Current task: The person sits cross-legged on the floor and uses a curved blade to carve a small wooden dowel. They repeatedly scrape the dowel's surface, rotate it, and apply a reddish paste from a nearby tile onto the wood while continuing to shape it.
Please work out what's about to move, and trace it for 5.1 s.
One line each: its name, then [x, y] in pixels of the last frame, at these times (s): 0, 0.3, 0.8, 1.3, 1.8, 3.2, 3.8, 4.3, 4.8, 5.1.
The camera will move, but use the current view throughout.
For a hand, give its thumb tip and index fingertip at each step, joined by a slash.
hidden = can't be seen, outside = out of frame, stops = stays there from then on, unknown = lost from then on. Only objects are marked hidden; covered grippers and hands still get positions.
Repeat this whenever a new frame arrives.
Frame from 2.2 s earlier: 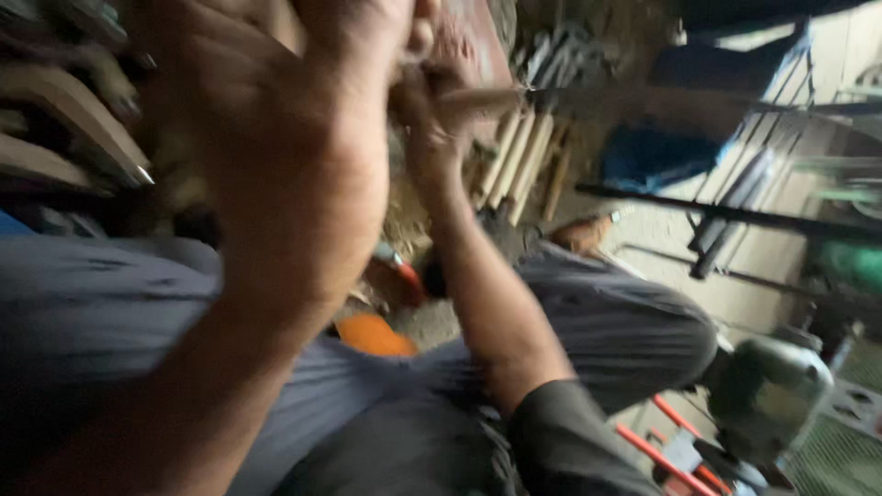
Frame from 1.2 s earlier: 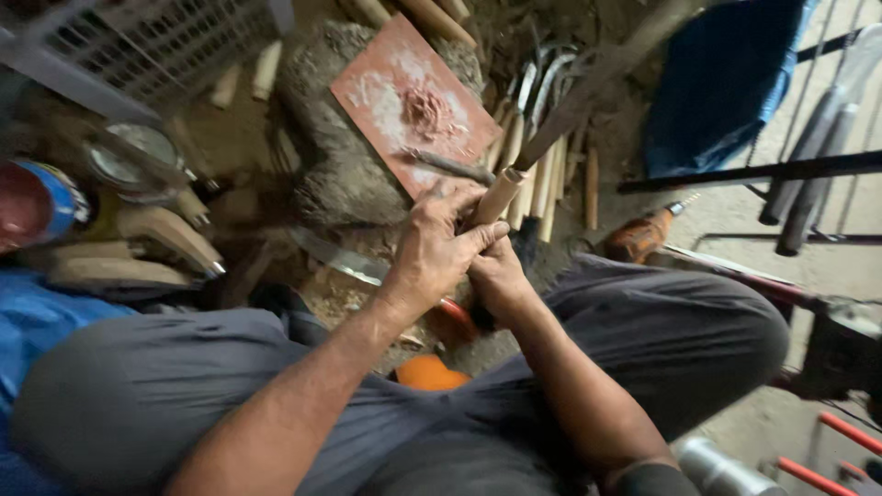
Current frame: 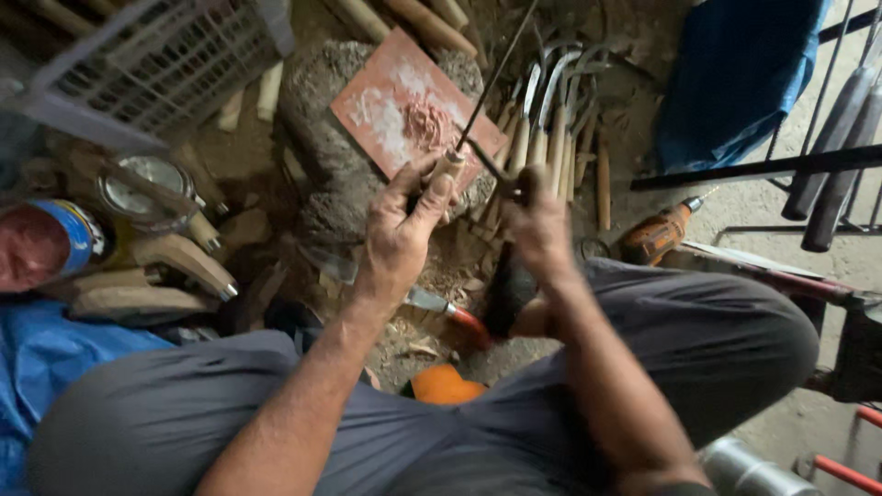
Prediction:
sickle with wooden handle: [456, 156] [424, 130] [446, 131] [437, 134] [420, 141] [416, 136] [427, 147] stops
flat metal putty spatula: [492, 168] [499, 126] [492, 119] [465, 128] [429, 133] [472, 142] [471, 138] [459, 139] [454, 147] [460, 149]
left hand: [447, 182]/[459, 160] [409, 157]/[429, 139] [426, 152]/[439, 127] [417, 159]/[427, 133] [412, 169]/[415, 145] [395, 169]/[416, 151] [409, 176]/[422, 152] [419, 175]/[420, 148] [417, 180]/[419, 154] [412, 168]/[416, 151]
right hand: [512, 202]/[516, 168] [539, 175]/[535, 152] [523, 176]/[519, 157] [510, 181]/[508, 160] [488, 203]/[485, 172] [517, 185]/[518, 163] [507, 188]/[505, 166] [493, 208]/[487, 177] [479, 232]/[472, 200] [490, 255]/[479, 226]

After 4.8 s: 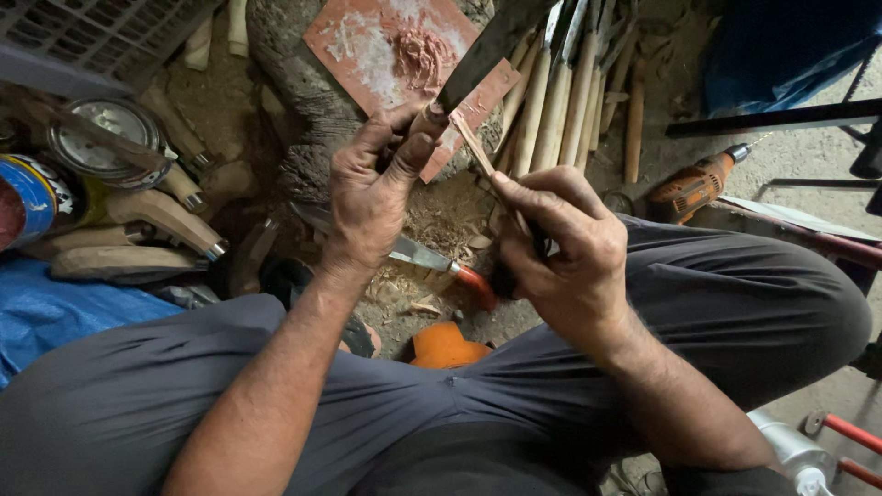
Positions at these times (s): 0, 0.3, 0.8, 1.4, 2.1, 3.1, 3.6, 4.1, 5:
sickle with wooden handle: [438, 109] [435, 105] [448, 110] [467, 137] [459, 119] [455, 111] [454, 114] [422, 94] [438, 129]
flat metal putty spatula: [488, 168] [482, 195] [540, 148] [542, 160] [549, 136] [509, 149] [502, 161] [516, 156] [530, 146]
left hand: [427, 147]/[430, 110] [420, 130]/[426, 105] [429, 140]/[456, 121] [445, 165]/[474, 140] [433, 149]/[461, 119] [439, 150]/[447, 111] [448, 155]/[448, 109] [424, 129]/[416, 103] [444, 166]/[440, 131]
right hand: [505, 217]/[499, 177] [519, 248]/[507, 215] [572, 172]/[577, 144] [577, 174]/[577, 151] [577, 158]/[580, 135] [527, 192]/[532, 161] [515, 206]/[520, 173] [536, 203]/[542, 162] [540, 175]/[537, 152]

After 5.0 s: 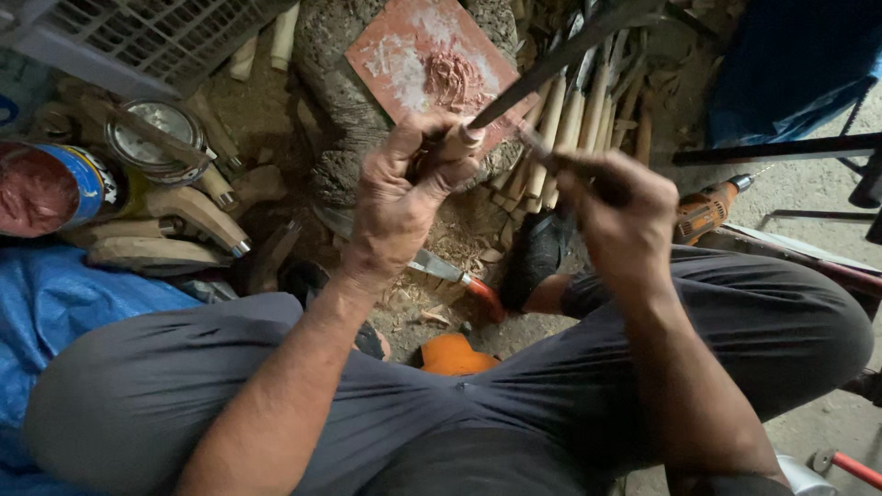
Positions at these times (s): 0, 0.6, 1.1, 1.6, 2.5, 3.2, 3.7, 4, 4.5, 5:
sickle with wooden handle: [471, 131] [429, 88] [403, 95] [400, 83] outside hidden hidden hidden hidden hidden
flat metal putty spatula: [549, 154] [508, 121] [508, 108] [467, 137] [476, 143] stops
wooden handle with metal ferrule: hidden hidden hidden [569, 136] [569, 136] [569, 136] [569, 136] [569, 136] [575, 136] [581, 106]
curved sickle blade: hidden hidden hidden [602, 23] [602, 23] [602, 23] [602, 23] [602, 23] [612, 30] outside
left hand: [475, 164]/[472, 133] [440, 146]/[432, 101] [420, 142]/[405, 109] [398, 132]/[393, 96] outside unknown
right hand: [558, 179]/[556, 158] [515, 146]/[520, 118] [505, 134]/[515, 115] [465, 150]/[468, 123] [438, 191]/[432, 173] [445, 209]/[437, 190] [485, 177]/[480, 164] [552, 154]/[574, 135] [558, 159]/[573, 152] [567, 138]/[555, 148]

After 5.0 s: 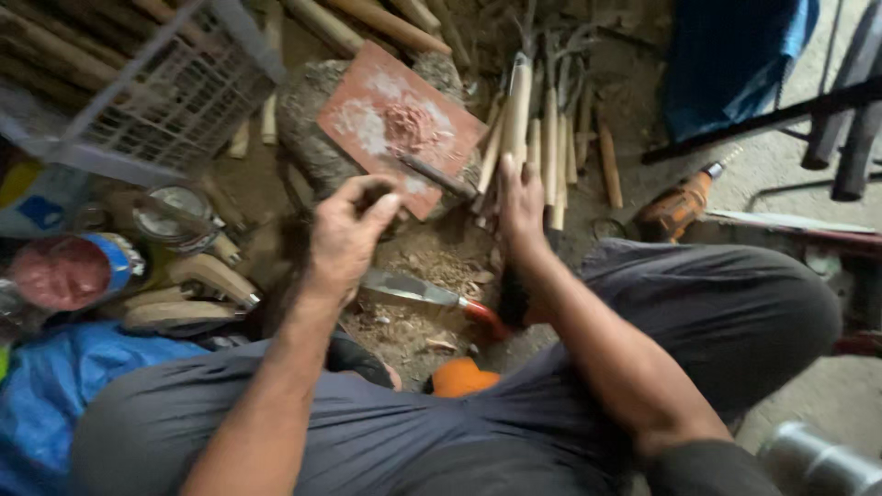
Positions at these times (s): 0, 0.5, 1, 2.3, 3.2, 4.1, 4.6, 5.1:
wooden handle with metal ferrule: [515, 124] [404, 235] [434, 296] [450, 264] [331, 216] [356, 220] [349, 216] [325, 185]
curved sickle blade: [529, 21] [389, 58] [586, 68] [573, 61] [288, 154] [301, 174] stops
left hand: [398, 197]/[398, 183] [420, 203]/[424, 195] [480, 271]/[469, 275] [467, 270]/[455, 259] [342, 184]/[316, 174] [374, 176]/[354, 176] [365, 181]/[347, 176] [344, 151]/[330, 146]
right hand: [507, 152]/[502, 163] [444, 229]/[438, 213] [579, 95]/[506, 110] [632, 41]/[583, 113] [319, 195]/[332, 153] [445, 213]/[448, 207] [436, 377]/[437, 371] [415, 362]/[420, 355]

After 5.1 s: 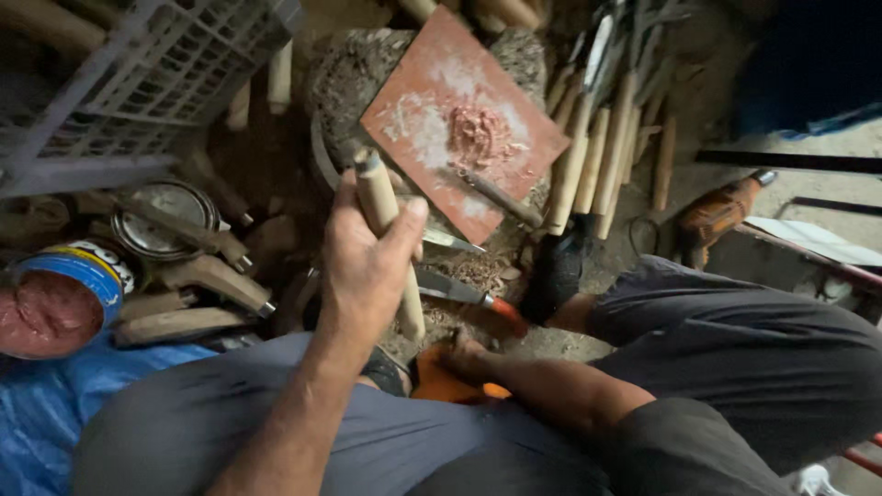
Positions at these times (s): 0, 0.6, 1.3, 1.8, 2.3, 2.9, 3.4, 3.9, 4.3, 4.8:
flat metal putty spatula: [498, 197] [500, 201] [522, 180] [530, 183] [492, 199] [517, 219] [520, 225] [526, 259] [532, 214] [510, 174]
wooden handle with metal ferrule: [391, 241] [442, 339] [421, 231] [415, 241] [425, 244] [426, 218] [426, 230] [394, 231] [344, 204] [408, 215]
left hand: [422, 206]/[401, 193] [477, 321]/[453, 298] [447, 207]/[419, 185] [445, 212]/[427, 199] [457, 219]/[436, 200] [454, 216]/[439, 186] [453, 220]/[444, 199] [447, 209]/[440, 184] [376, 178]/[362, 167] [449, 211]/[427, 196]
right hand: [438, 361]/[443, 355] [525, 223]/[530, 206] [533, 205]/[532, 180] [543, 197]/[543, 185] [510, 212]/[503, 201] [530, 244]/[535, 210] [541, 259]/[535, 236] [542, 288]/[536, 266] [537, 232]/[531, 205] [530, 186]/[521, 173]

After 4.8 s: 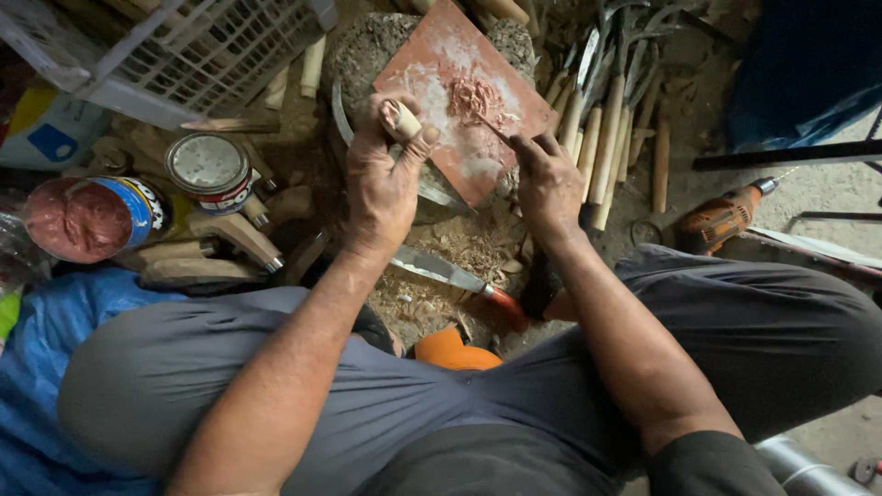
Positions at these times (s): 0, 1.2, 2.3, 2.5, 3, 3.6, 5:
flat metal putty spatula: [502, 136] [521, 130] [505, 140] [506, 140] [528, 128] [526, 138] [472, 185]
wooden handle with metal ferrule: [402, 131] [430, 135] [440, 140] [440, 141] [427, 118] [424, 129] [426, 119]
left hand: [437, 130]/[419, 115] [462, 134]/[444, 93] [471, 146]/[453, 107] [473, 147]/[453, 114] [457, 121]/[436, 83] [448, 137]/[427, 94] [448, 127]/[426, 94]
right hand: [520, 151]/[512, 139] [531, 167]/[541, 137] [525, 185]/[523, 156] [531, 186]/[527, 157] [558, 162]/[550, 137] [537, 157]/[532, 138] [504, 200]/[493, 177]

